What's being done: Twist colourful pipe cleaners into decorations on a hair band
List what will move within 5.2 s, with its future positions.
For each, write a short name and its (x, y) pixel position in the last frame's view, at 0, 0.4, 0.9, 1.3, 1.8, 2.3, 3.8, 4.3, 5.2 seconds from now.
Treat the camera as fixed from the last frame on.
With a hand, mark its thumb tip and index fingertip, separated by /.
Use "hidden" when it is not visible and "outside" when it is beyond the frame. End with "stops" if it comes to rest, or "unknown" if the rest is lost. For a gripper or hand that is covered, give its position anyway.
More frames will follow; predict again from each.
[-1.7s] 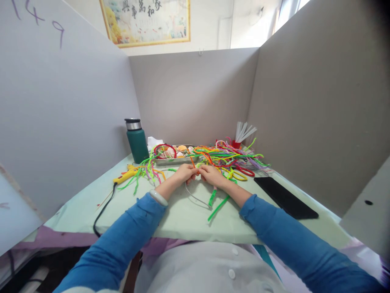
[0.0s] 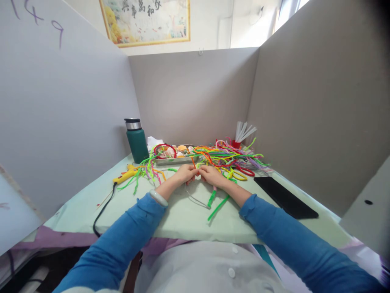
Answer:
orange pipe cleaner: (194, 164) (194, 164) (192, 164) (191, 165) (192, 164) (195, 162) (197, 169) (197, 170) (196, 178)
left hand: (200, 171)/(195, 177) (199, 171)/(195, 177) (201, 171)/(195, 176) (200, 170)/(195, 176) (198, 166)/(195, 172) (200, 167)/(197, 170) (199, 172)/(200, 170) (198, 170)/(199, 170) (199, 169)/(197, 173)

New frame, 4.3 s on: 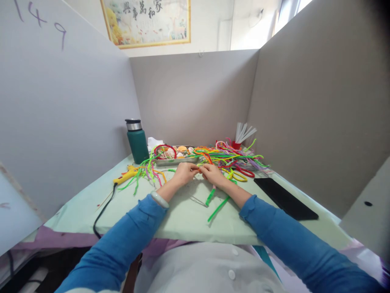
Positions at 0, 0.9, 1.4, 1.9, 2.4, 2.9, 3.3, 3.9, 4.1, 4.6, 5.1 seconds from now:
orange pipe cleaner: (197, 171) (196, 179) (195, 181) (196, 182) (193, 181) (194, 181) (192, 181) (194, 181) (197, 180) (198, 181) (198, 174)
left hand: (198, 171)/(200, 170) (199, 170)/(198, 174) (202, 174)/(196, 179) (200, 174)/(196, 180) (199, 175)/(195, 181) (201, 174)/(197, 181) (200, 173)/(194, 181) (200, 174)/(196, 180) (198, 176)/(197, 180) (197, 180)/(197, 180) (202, 175)/(199, 179)

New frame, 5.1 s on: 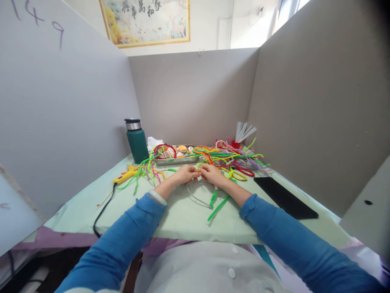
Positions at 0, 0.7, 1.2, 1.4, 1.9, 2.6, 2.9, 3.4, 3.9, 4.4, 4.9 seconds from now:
orange pipe cleaner: (197, 173) (193, 166) (194, 167) (196, 165) (194, 164) (192, 165) (191, 165) (194, 166) (196, 169) stops
left hand: (202, 174)/(199, 179) (202, 170)/(198, 178) (202, 169)/(198, 179) (202, 169)/(199, 177) (201, 167)/(198, 175) (198, 169)/(195, 174) (199, 168)/(195, 175) (197, 168)/(195, 170) stops

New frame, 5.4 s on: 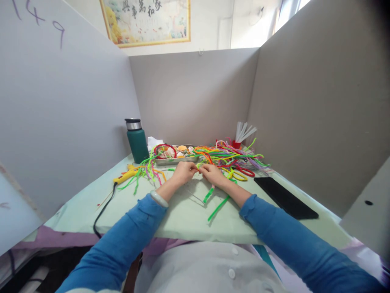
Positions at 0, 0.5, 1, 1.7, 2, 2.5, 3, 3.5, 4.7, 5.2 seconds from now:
orange pipe cleaner: (196, 170) (196, 171) (195, 177) stops
left hand: (196, 170)/(197, 170) (197, 170)/(196, 171) (198, 171)/(196, 175) (197, 172)/(196, 175) (198, 172)/(196, 176) (198, 172)/(197, 177) (198, 173)/(196, 176) (200, 174)/(197, 179) (198, 171)/(196, 175) (198, 171)/(196, 175)

